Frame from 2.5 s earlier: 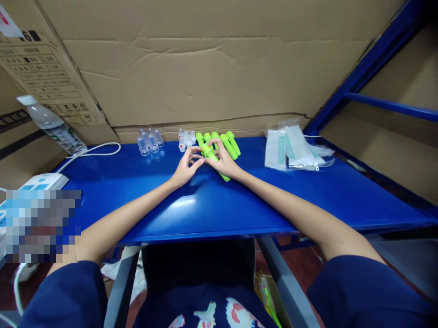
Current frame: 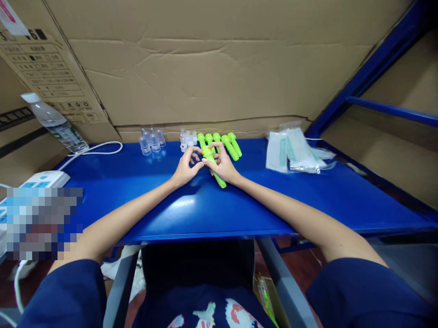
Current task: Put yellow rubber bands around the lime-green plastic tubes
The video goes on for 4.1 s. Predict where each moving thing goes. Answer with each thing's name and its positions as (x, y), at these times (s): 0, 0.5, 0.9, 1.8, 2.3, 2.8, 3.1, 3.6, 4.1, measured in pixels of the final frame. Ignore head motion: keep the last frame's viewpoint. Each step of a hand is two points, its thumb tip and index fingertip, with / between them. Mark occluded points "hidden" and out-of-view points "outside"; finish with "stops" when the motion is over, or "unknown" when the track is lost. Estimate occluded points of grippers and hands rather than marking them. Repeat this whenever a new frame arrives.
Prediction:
left hand: (203, 163)/(202, 154) (203, 164)/(204, 151) (203, 164)/(206, 150) (203, 164)/(205, 151) (201, 161)/(202, 153) (199, 161)/(203, 156) (200, 158)/(202, 154) stops

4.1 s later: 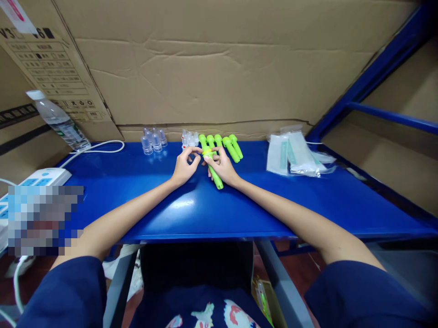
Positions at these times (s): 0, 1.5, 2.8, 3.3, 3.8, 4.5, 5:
right hand: (202, 158)/(211, 153) (210, 150)/(205, 150) (212, 149)/(208, 154) (213, 149)/(210, 153) (213, 148)/(208, 154) (205, 155)/(210, 151) (209, 151)/(208, 155)

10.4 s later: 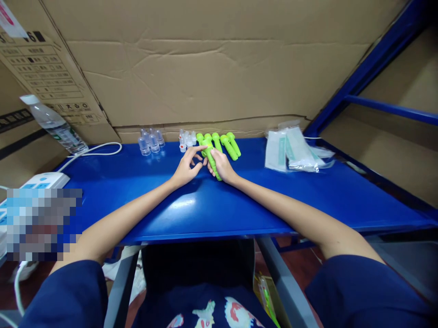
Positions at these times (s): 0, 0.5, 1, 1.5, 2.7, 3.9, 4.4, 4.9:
lime-green plastic tube: (212, 161) (211, 162) (210, 163) (210, 162) (208, 163) (209, 165) (215, 160) (245, 147)
small clear cap with red insert: (183, 145) (183, 145) (183, 145) (183, 145) (182, 146) (192, 145) (201, 140) (243, 125)
left hand: (200, 164)/(207, 148) (204, 165)/(210, 147) (199, 163)/(208, 145) (182, 152)/(182, 136) (189, 150)/(178, 139) (199, 155)/(193, 137) (196, 151)/(192, 134) (195, 151)/(194, 138)
right hand: (210, 146)/(206, 158) (208, 147)/(204, 161) (205, 150)/(203, 145) (204, 150)/(203, 147) (201, 153)/(200, 151) (200, 164)/(195, 145) (206, 157)/(203, 139) (237, 136)/(243, 127)

